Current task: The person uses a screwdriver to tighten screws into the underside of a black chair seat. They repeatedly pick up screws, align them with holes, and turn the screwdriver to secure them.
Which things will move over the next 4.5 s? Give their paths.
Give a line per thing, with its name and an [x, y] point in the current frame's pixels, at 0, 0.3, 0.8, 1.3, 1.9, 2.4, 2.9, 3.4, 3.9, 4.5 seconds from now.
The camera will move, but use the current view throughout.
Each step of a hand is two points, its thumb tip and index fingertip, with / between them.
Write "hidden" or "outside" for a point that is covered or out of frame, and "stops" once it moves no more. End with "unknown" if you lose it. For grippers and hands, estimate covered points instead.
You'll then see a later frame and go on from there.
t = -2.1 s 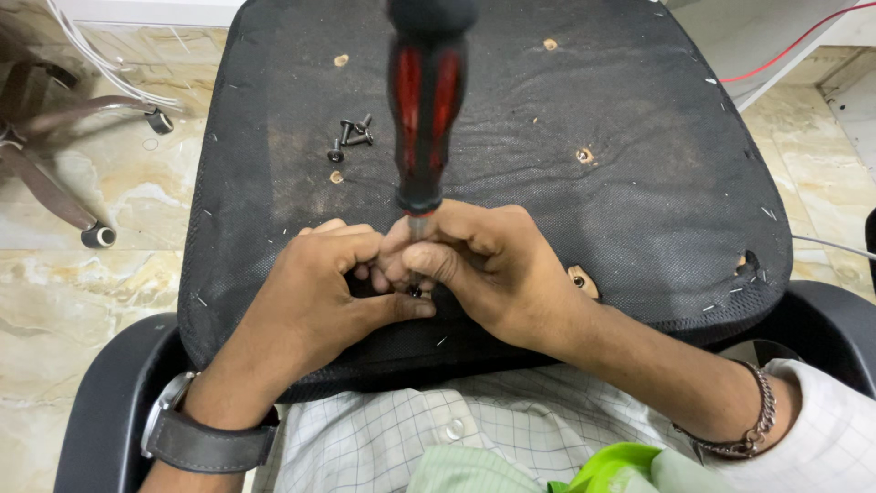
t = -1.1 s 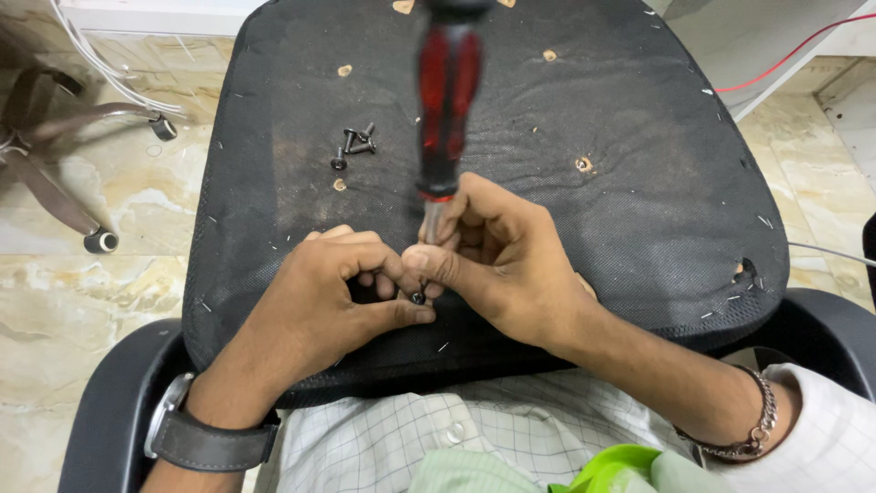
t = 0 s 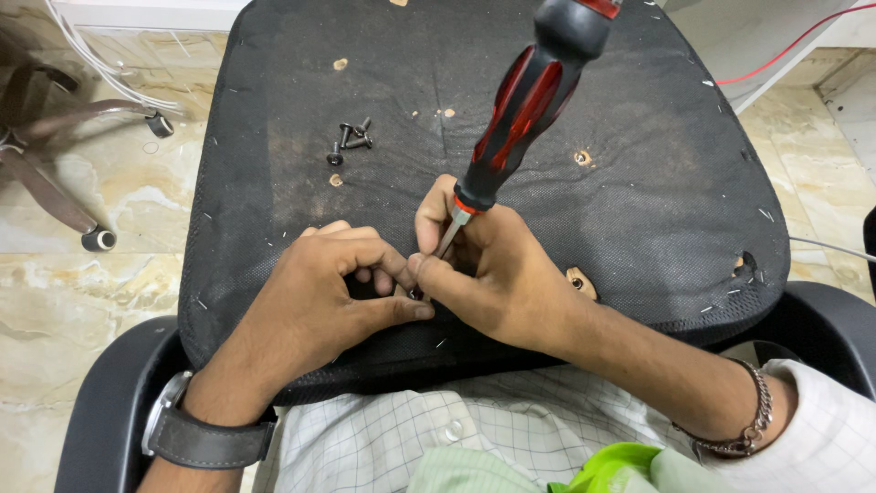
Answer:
red and black screwdriver: [504, 144] [505, 144] [505, 144] [507, 145] [424, 139] [429, 125] [417, 125] [417, 126] [435, 131] [453, 133]
left hand: [426, 316]/[403, 292] [426, 317]/[403, 294] [426, 316]/[404, 291] [426, 315]/[404, 292] [428, 311]/[383, 294] [421, 309]/[399, 296] stops
right hand: [419, 265]/[431, 252] [415, 264]/[431, 252] [416, 261]/[434, 253] [421, 260]/[433, 251] [407, 256]/[408, 266] [413, 249]/[429, 253] [405, 255]/[428, 256] [405, 258]/[420, 250] [410, 250]/[428, 250] [413, 255]/[430, 246]

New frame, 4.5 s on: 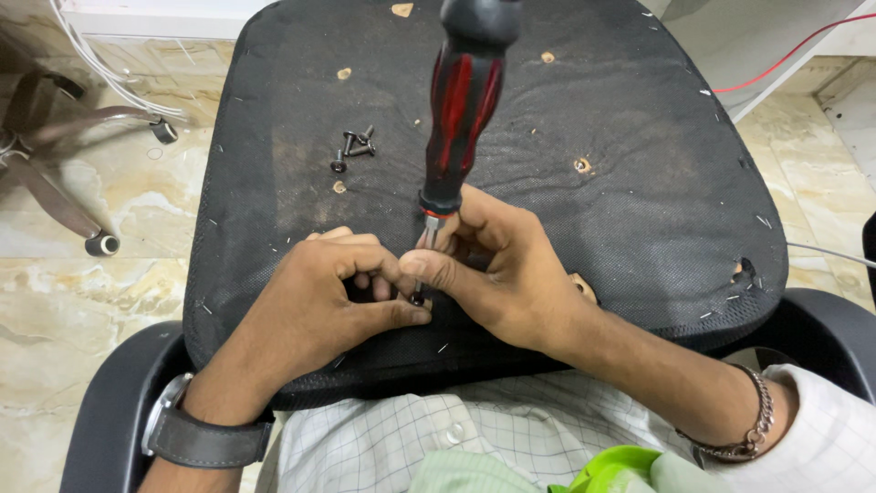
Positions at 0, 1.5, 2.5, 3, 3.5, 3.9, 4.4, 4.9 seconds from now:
red and black screwdriver: [453, 144] [432, 140] [417, 145] [380, 150] [425, 148] [430, 149] [438, 154] [440, 155]
left hand: [424, 319]/[403, 299] [424, 316]/[397, 302] [424, 318]/[382, 304] [423, 318]/[380, 301] [423, 318]/[390, 301] [424, 319]/[397, 296] [423, 317]/[385, 300] [422, 318]/[386, 301]
right hand: [414, 264]/[430, 254] [412, 259]/[419, 262] [412, 262]/[422, 268] [410, 268]/[390, 254] [410, 272]/[420, 268] [413, 263]/[429, 266] [409, 266]/[398, 264] [408, 269]/[410, 265]

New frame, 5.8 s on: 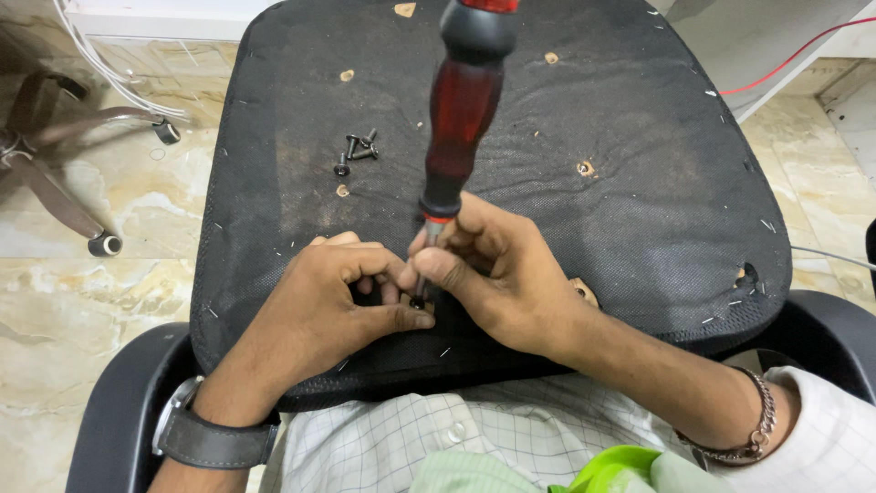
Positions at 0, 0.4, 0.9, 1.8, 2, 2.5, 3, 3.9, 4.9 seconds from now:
red and black screwdriver: [453, 151] [439, 151] [446, 141] [434, 151] [402, 173] [445, 159] [414, 156] [434, 154] [430, 159]
left hand: [426, 323]/[406, 300] [428, 319]/[398, 300] [428, 321]/[397, 300] [430, 321]/[406, 300] [430, 319]/[399, 300] [416, 328]/[390, 307] [419, 329]/[392, 305] [427, 319]/[402, 307] [414, 320]/[375, 309]
right hand: [419, 258]/[419, 249] [422, 251]/[422, 264] [424, 244]/[409, 254] [418, 261]/[423, 258] [408, 282]/[425, 277] [420, 266]/[424, 260] [405, 276]/[434, 267] [419, 264]/[428, 250] [429, 255]/[402, 273]

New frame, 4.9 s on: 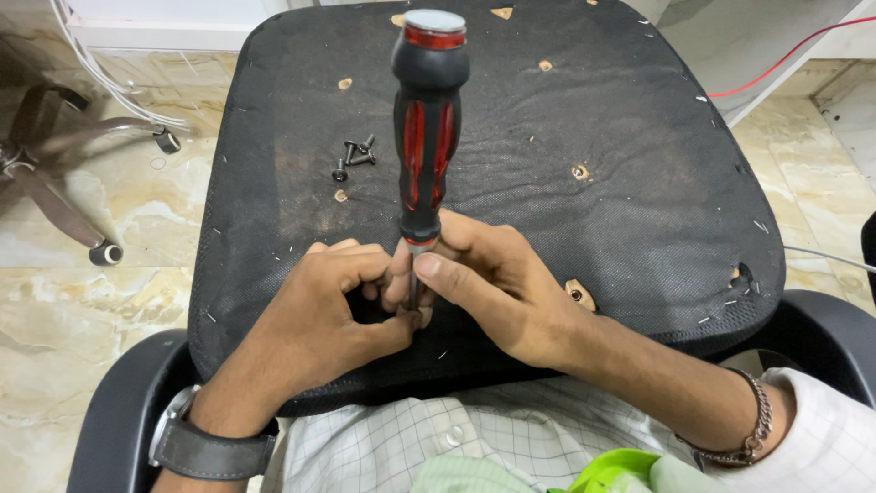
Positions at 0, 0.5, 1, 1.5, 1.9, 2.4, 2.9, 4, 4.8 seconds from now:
red and black screwdriver: [424, 167] [453, 168] [452, 169] [447, 166] [483, 175] [501, 180] [439, 159] [403, 162] [423, 176]
left hand: [412, 325]/[374, 314] [418, 318]/[390, 306] [425, 315]/[387, 311] [415, 322]/[382, 311] [413, 325]/[386, 310] [427, 316]/[385, 312] [420, 317]/[391, 314] [429, 315]/[407, 309] [427, 323]/[386, 316]
right hand: [425, 260]/[399, 278] [409, 274]/[391, 277] [410, 288]/[409, 285] [403, 291]/[404, 280] [401, 300]/[408, 279] [402, 298]/[407, 278] [422, 262]/[389, 260] [414, 268]/[406, 276] [407, 290]/[420, 283]

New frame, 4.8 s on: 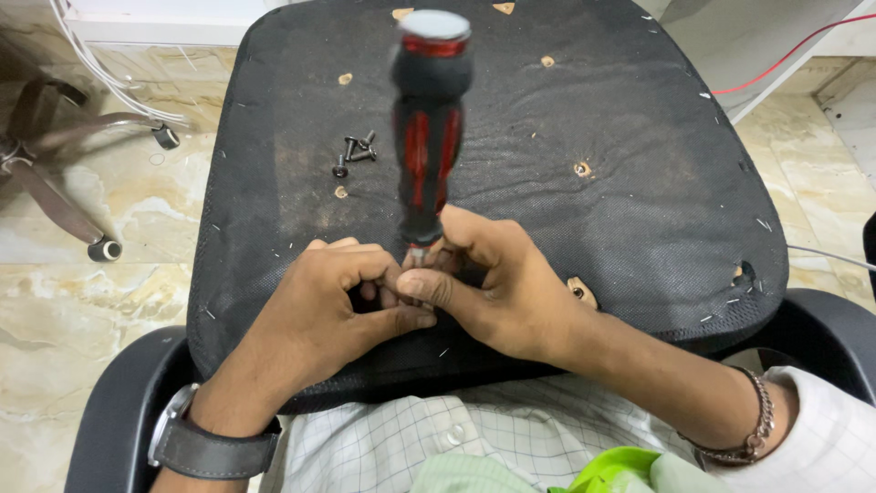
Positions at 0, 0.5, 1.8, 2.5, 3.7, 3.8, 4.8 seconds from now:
red and black screwdriver: [426, 170] [410, 189] [436, 177] [441, 175] [400, 192] [377, 205] [411, 180]
left hand: [427, 319]/[386, 311] [426, 319]/[389, 306] [423, 315]/[396, 309] [422, 315]/[392, 308] [422, 316]/[397, 304] [426, 315]/[408, 300] [425, 313]/[385, 311]
right hand: [408, 285]/[421, 278] [401, 294]/[407, 276] [405, 292]/[421, 279] [404, 289]/[422, 276] [396, 296]/[400, 282] [396, 303]/[401, 285] [401, 292]/[401, 289]

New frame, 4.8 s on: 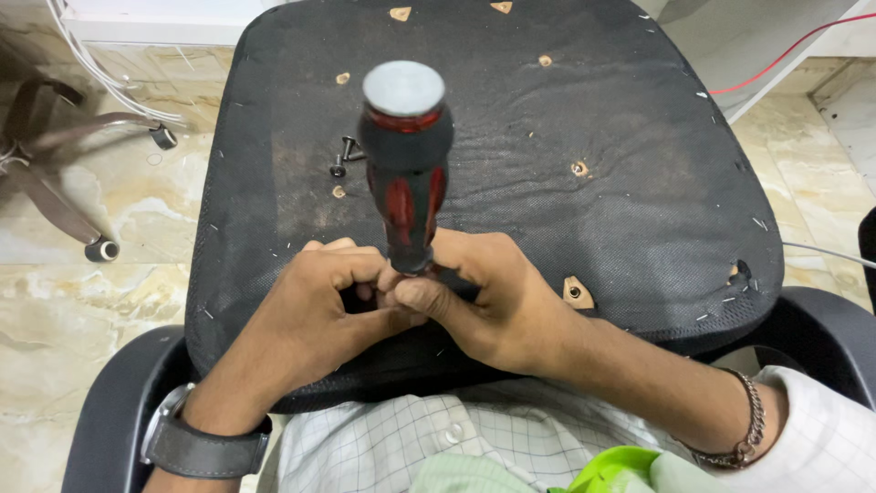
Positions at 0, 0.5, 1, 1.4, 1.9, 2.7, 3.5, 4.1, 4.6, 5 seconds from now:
red and black screwdriver: [408, 185] [430, 176] [398, 173] [397, 169] [424, 178] [418, 187] [414, 203] [404, 197] [410, 177] [437, 168]
right hand: [398, 295]/[398, 292] [401, 290]/[413, 285] [402, 281]/[404, 293] [407, 270]/[402, 283] [401, 294]/[413, 281] [395, 304]/[413, 279] [395, 312]/[408, 298] [394, 308]/[409, 297] [402, 291]/[398, 288] [401, 281]/[413, 280]

